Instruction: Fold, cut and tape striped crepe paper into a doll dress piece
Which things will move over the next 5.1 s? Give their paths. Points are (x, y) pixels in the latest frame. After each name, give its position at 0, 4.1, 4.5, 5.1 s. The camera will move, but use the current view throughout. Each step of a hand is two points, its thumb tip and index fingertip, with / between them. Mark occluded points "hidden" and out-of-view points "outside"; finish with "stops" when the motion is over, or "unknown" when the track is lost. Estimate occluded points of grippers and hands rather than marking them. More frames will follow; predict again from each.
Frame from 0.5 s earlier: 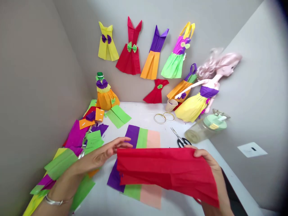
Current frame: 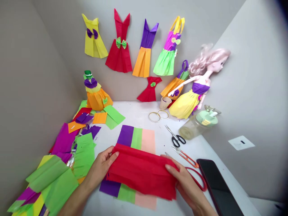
red crepe paper sheet: (142, 172) (161, 172) hidden hidden
long green crepe strip: (52, 179) (52, 179) (52, 179) (67, 144)
left hand: (120, 151)/(123, 149) (149, 215)/(140, 165) unknown
right hand: (170, 160)/(163, 156) (164, 149)/(161, 142) (86, 155)/(91, 152) (93, 134)/(98, 128)

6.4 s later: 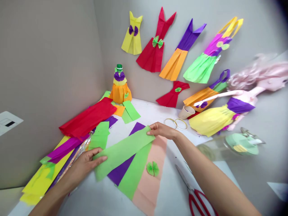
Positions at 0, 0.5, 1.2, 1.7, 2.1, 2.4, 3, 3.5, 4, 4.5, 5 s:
purple, green and peach striped paper: (139, 168) (139, 168) (139, 168) (139, 168) (139, 168) (139, 168) (139, 168) (139, 168) (136, 163) (138, 164) (132, 160)
long green crepe strip: (125, 151) (121, 143) (118, 144) (116, 143) (117, 143) (118, 142) (117, 139) (151, 117) (154, 118) stops
small green paper bow: (153, 169) (153, 169) (153, 169) (153, 169) (153, 169) (153, 169) (153, 169) (153, 169) (149, 167) (148, 170) (154, 156)
left hand: (109, 155)/(104, 154) (106, 156)/(101, 153) (103, 161)/(97, 164) (102, 159)/(91, 165) (101, 160)/(91, 165) (101, 160)/(93, 165) (99, 156)/(93, 160) (111, 175)/(109, 160) (113, 166)/(109, 154) (118, 169)/(113, 155) (113, 165)/(108, 153)
right hand: (147, 135)/(147, 137) (138, 120)/(141, 123) (136, 122)/(137, 124) (134, 120)/(135, 121) (133, 121)/(135, 121) (133, 121)/(135, 121) (137, 115)/(139, 116) (165, 116)/(166, 113) (155, 175)/(151, 170) (156, 170)/(149, 169) (159, 159)/(158, 158)

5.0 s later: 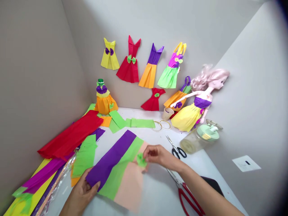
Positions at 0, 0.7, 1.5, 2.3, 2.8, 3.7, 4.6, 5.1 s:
purple, green and peach striped paper: (121, 168) (121, 170) (121, 172) (127, 160) (152, 186) (130, 195) (135, 183) (135, 183)
small green paper bow: (141, 160) (148, 112) (144, 116) stops
folded magenta crepe strip: (44, 176) (44, 176) (44, 176) (44, 176) (44, 176) (44, 176) (44, 176) (62, 163)
left hand: (102, 178)/(96, 167) (99, 181)/(95, 171) (98, 181)/(94, 172) (109, 182)/(108, 165) unknown
right hand: (145, 161)/(145, 160) (149, 116)/(148, 113) (147, 113)/(146, 116) (113, 196)/(108, 189) (167, 179)/(161, 169) (160, 179)/(163, 183) (159, 157)/(163, 163) (158, 161)/(160, 164)

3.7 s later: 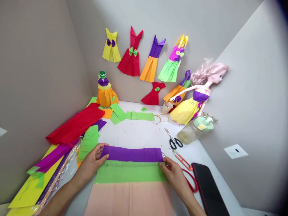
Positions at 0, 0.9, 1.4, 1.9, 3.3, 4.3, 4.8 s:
red crepe paper sheet: (76, 125) (76, 125) (76, 125) (76, 125) (60, 97) (56, 88) (54, 85)
purple, green and peach striped paper: (130, 177) (135, 168) stops
folded magenta crepe strip: (52, 158) (52, 158) (69, 149) hidden (75, 148) stops
long orange crepe strip: hidden hidden hidden hidden (86, 113) (78, 112) (77, 104)
left hand: (111, 153)/(109, 146) (89, 163)/(91, 154) (71, 151)/(71, 151) unknown
right hand: (158, 163)/(160, 167) (158, 145)/(161, 151) (157, 148)/(159, 152) (157, 147)/(158, 154) (157, 147)/(157, 155) (87, 115)/(88, 118) (86, 107)/(95, 114)

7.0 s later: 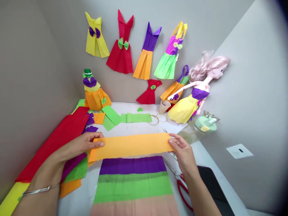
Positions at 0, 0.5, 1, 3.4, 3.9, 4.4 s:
long orange crepe strip: (133, 146) (128, 144) (128, 139) (143, 175) (143, 175) (132, 158)
thin white tape roll: (153, 120) (153, 120) (153, 120) (153, 120) (153, 120) (154, 130)
folded green crepe piece: (111, 118) (111, 118) (111, 118) hidden (53, 150) (53, 150)
left hand: (105, 145)/(102, 146) (97, 143)/(93, 145) (100, 136)/(96, 137) unknown
right hand: (169, 140)/(170, 135) (161, 142)/(162, 137) (160, 138)/(160, 134) (192, 180)/(191, 185) (156, 127)/(157, 123) (160, 133)/(159, 133)

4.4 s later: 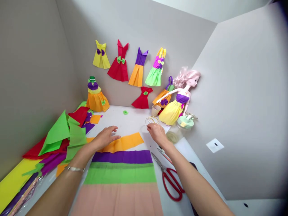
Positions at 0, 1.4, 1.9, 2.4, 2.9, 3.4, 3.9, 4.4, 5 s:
long orange crepe strip: (121, 143) (117, 129) stops
thin white tape roll: (145, 129) (142, 141) (137, 147) (135, 150) (134, 153) (141, 156) (144, 137) (130, 136) (131, 134)
left hand: (120, 137)/(119, 130) (141, 146)/(142, 142) (134, 139)/(133, 141) (128, 135)/(129, 135) (133, 132)/(132, 133) (138, 152)/(138, 156) (113, 136)/(118, 141) (111, 140)/(110, 142) (100, 143)/(99, 144)
right hand: (149, 130)/(148, 131) (142, 149)/(138, 147) (137, 155)/(135, 156) (137, 156)/(137, 160) (141, 154)/(135, 152) (147, 144)/(140, 151) (129, 145)/(130, 147) (117, 146)/(117, 148) (118, 135)/(121, 141)

